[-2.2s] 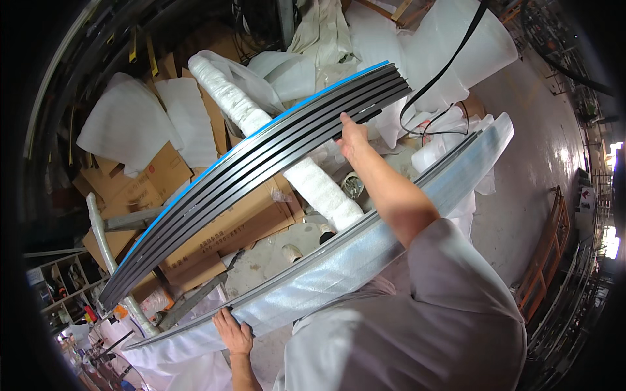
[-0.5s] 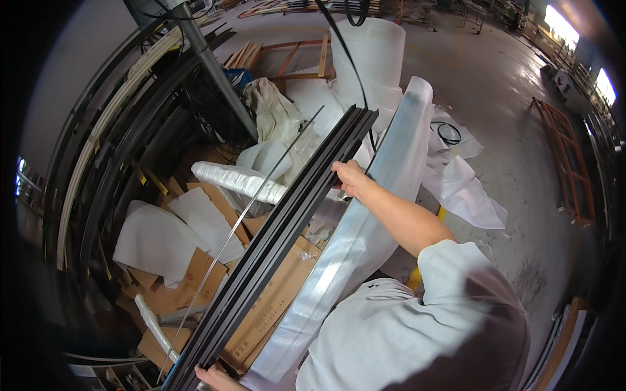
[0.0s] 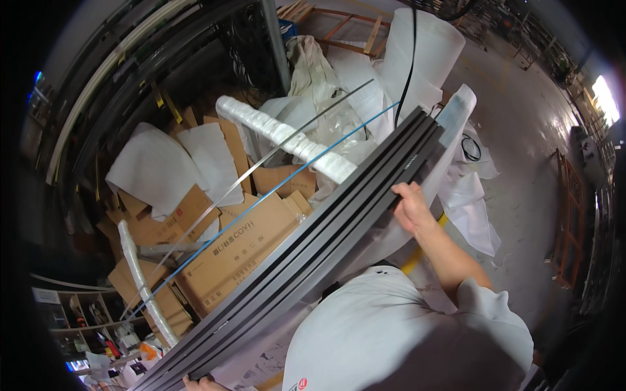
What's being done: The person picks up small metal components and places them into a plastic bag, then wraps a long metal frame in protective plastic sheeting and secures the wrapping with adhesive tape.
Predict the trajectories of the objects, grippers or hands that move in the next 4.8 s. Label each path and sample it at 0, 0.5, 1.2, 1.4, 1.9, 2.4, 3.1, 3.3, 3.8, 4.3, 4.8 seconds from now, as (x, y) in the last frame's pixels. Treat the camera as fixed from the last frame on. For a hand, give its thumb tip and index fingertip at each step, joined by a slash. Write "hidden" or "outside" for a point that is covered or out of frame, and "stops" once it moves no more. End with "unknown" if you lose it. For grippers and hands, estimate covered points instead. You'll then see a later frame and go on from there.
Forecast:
long dark grooved metal frame: (311, 249) (368, 213) (375, 194) (358, 193) (380, 199) (367, 213) (282, 296) (287, 292) (288, 291) (289, 293) (285, 297)
left hand: (181, 369)/(186, 365) (250, 355)/(241, 350) (282, 312)/(277, 312) (284, 303)/(279, 303) (284, 311)/(280, 312) (281, 318)/(285, 321) (275, 313)/(285, 316) (276, 315)/(285, 318) (281, 313)/(297, 314) (289, 303)/(304, 302) (289, 302)/(301, 302)
right hand: (394, 185)/(387, 176) (423, 172)/(423, 173) (428, 152)/(433, 156) (416, 151)/(422, 156) (439, 153)/(441, 158) (433, 149)/(435, 151) (416, 142)/(418, 145) (411, 140)/(416, 141) (400, 154)/(402, 135) (358, 245)/(327, 221) (353, 239)/(334, 219)

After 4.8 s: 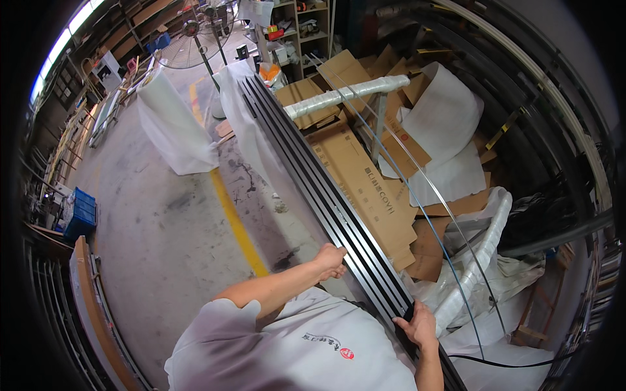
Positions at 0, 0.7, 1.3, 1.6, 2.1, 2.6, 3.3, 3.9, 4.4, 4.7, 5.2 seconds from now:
long dark grooved metal frame: (357, 252) (365, 248) (440, 361) stops
thin blue strip: (416, 198) (416, 198) (414, 203) (411, 189) (437, 225) (444, 346) (424, 360) (421, 356) (415, 354) (420, 359) (420, 351)
thin silver metal strip: (433, 188) (433, 188) (432, 199) (413, 193) (434, 212) (445, 346) (419, 361) (417, 357) (417, 350) (421, 354) (421, 349)
white foam wrapping sheet: (293, 210) (293, 210) (293, 210) (293, 210) (293, 210) (293, 210) (293, 210) (293, 210) (293, 210) (293, 210) (397, 367)
left hand: (344, 251)/(341, 262) (335, 255)/(335, 269) (331, 256)/(333, 270) (330, 258)/(337, 264) (386, 182)/(391, 188) (351, 178)/(353, 178) (315, 211)/(317, 202) (296, 196)/(296, 201) (304, 192)/(300, 197) (347, 246)/(348, 243) (314, 255)/(315, 250)
right hand: (396, 320)/(417, 303) (394, 323)/(415, 308) (447, 258)/(469, 251) (445, 265)/(449, 265) (450, 274)/(452, 277) (408, 309)/(416, 310) (412, 353)/(414, 354) (410, 356)/(411, 355) (412, 354)/(409, 357) (408, 355)/(408, 358) outside

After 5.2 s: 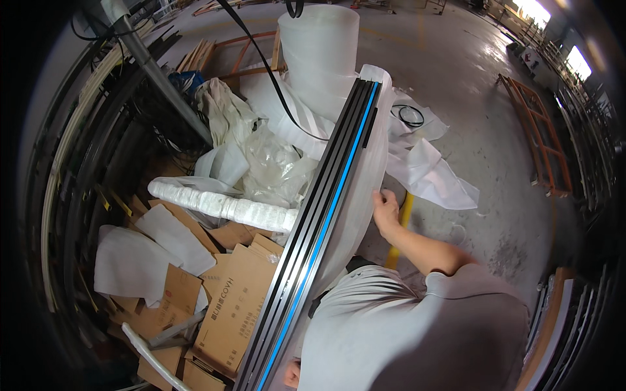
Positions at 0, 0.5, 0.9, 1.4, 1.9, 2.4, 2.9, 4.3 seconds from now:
white foam wrapping sheet: (344, 246) (345, 250) (339, 264) (293, 261) (312, 235) (315, 220) (281, 311) outside
left hand: (289, 359)/(285, 359) (283, 365)/(284, 356) (299, 382)/(295, 374) (238, 387)/(237, 379) (254, 362)/(241, 360) (252, 364)/(240, 359) (256, 353)/(248, 350) outside
right hand: (374, 194)/(380, 196) (388, 192)/(379, 194) (406, 177)/(394, 177) (327, 142)/(325, 150) (386, 114)/(382, 123) (362, 68)/(362, 69) (316, 128)/(308, 117) outside

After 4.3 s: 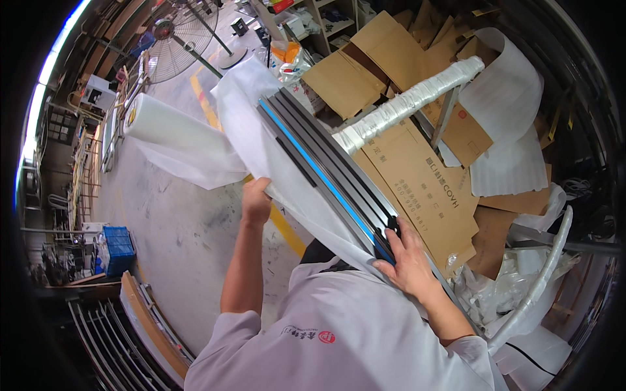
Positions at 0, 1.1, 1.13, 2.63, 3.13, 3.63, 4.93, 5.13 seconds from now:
white foam wrapping sheet: (328, 230) (330, 166) (327, 166) (307, 174) (298, 153) (285, 143) (326, 206) (326, 206)
clear zip bag of metal parts: hidden hidden hidden hidden hidden outside (275, 65) (292, 92)
left hand: (273, 178)/(278, 182) (234, 86)/(239, 80) (233, 85)/(236, 79) (208, 86)/(215, 82) (228, 83)/(234, 79) (229, 101)/(236, 94) (273, 59)/(297, 65) (288, 89)/(306, 102)
right hand: (377, 264)/(392, 232) (383, 188)/(388, 193) (383, 188)/(388, 192) (371, 196)/(375, 194) (332, 72)/(339, 64) outside (287, 33)/(297, 35) (310, 79)/(321, 77)

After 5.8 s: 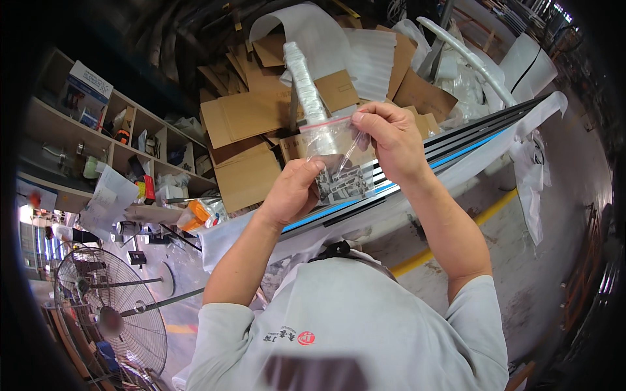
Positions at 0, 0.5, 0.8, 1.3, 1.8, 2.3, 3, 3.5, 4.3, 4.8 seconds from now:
clear zip bag of metal parts: (336, 161) (312, 165) (308, 167) (305, 172) (304, 230) (322, 223) (347, 204) (333, 200) (296, 218) (274, 226)
left hand: (320, 161)/(339, 158) (293, 174)/(307, 167) (286, 169)/(301, 168) (291, 162)/(302, 150) (293, 219)/(307, 209) (299, 219)/(307, 220) (304, 231)/(309, 226) (296, 224)/(296, 213) (267, 241)/(266, 234) (252, 228)/(263, 222)
right hand: (356, 116)/(348, 120) (324, 174)/(323, 179) (323, 182)/(319, 182) (322, 181)/(317, 187) (319, 214)/(308, 209) (340, 220)/(335, 214) (349, 201)/(352, 191) (335, 193)/(342, 179) (299, 209)/(301, 208) (277, 224)/(272, 205)

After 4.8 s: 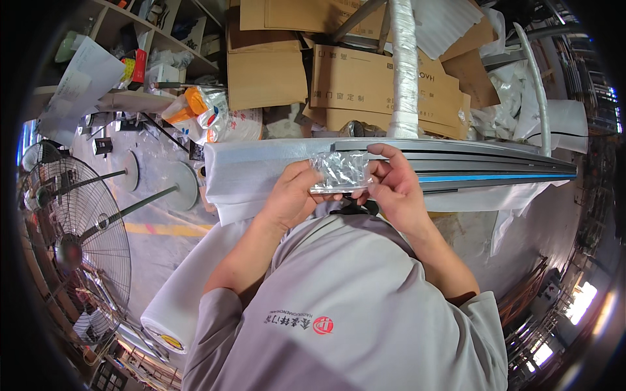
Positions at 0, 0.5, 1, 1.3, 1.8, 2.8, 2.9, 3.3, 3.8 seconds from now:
white foam wrapping sheet: (445, 200) (445, 200) (445, 200) (445, 200) (445, 200) (445, 200) (406, 197) (414, 202) (411, 213)
clear zip bag of metal parts: (341, 172) (308, 170) (307, 164) stops
left hand: (319, 171)/(335, 167) (295, 173)/(306, 164) (304, 184)/(310, 169) (302, 190)/(313, 177) (305, 193)/(316, 177) (284, 219)/(286, 215) (272, 210)/(279, 210) (253, 188)/(267, 184) (212, 220)/(216, 207)
right hand: (369, 185)/(366, 155) (364, 193)/(361, 169) (398, 206)/(396, 189) (417, 220)/(414, 215) (417, 221)/(415, 217) (441, 200)/(433, 194) (447, 197)/(438, 189) (454, 203)/(446, 197) (503, 206)/(494, 195)

